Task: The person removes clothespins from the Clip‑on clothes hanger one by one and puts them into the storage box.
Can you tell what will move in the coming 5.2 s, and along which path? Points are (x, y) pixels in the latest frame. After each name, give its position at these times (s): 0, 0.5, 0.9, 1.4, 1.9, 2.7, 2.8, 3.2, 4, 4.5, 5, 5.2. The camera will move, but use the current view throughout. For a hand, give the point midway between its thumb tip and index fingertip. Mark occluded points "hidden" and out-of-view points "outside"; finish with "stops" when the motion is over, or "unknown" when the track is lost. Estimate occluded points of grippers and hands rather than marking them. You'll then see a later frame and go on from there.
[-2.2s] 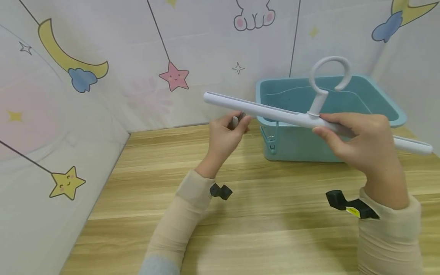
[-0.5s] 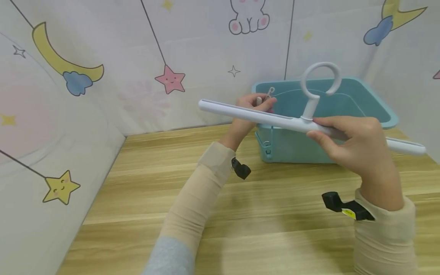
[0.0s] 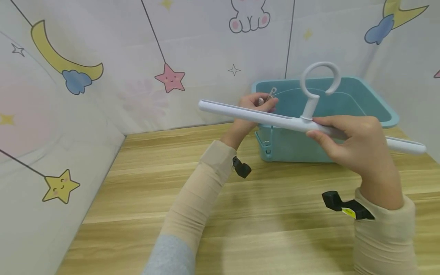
white clothes hanger: (305, 125) (306, 125) (306, 126) (304, 125) (303, 125) (303, 125) (303, 125) (302, 125) (300, 124) (298, 125) stops
left hand: (273, 102) (272, 102) (271, 103) (257, 107) (244, 111) (244, 124) (244, 125) (250, 127) (263, 136) (268, 140) stops

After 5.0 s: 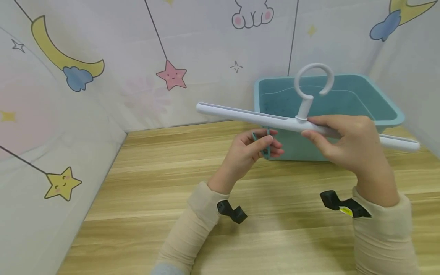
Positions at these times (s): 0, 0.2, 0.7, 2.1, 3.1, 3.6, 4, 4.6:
teal clothespin: (263, 144) (263, 144) (261, 144) (259, 142) (257, 135) (259, 133) (259, 131) (257, 130)
left hand: (269, 140) (269, 139) (267, 137) (268, 137) (262, 134) (256, 128) stops

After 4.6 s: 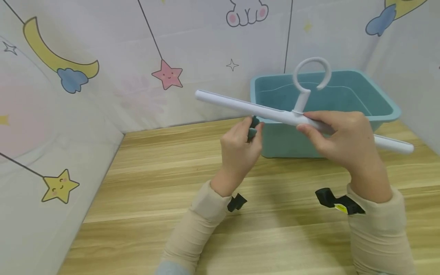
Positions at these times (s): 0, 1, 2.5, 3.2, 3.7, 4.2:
white clothes hanger: (296, 119) (305, 114) (307, 116) (306, 116) (304, 118) (302, 118)
teal clothespin: (252, 128) (247, 121) (261, 92) (266, 93) hidden hidden
left hand: (253, 126) (251, 121) (262, 95) (270, 96) (271, 98) (259, 104)
right hand: (297, 122) (305, 120) (306, 121) (305, 121) (305, 122) (302, 123)

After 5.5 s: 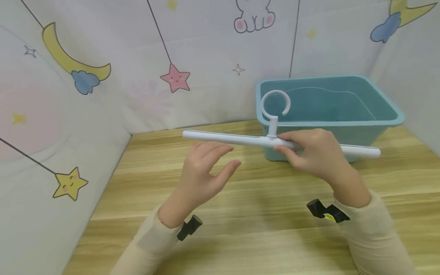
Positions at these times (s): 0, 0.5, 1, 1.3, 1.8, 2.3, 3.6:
white clothes hanger: (272, 142) (260, 159) (254, 168) (253, 174) (253, 181) (253, 184) (252, 191)
left hand: (233, 155) (228, 157) (228, 158) (228, 159) (227, 163) (218, 167) unknown
right hand: (272, 144) (259, 160) (254, 168) (252, 174) (252, 180) (252, 184) (252, 193)

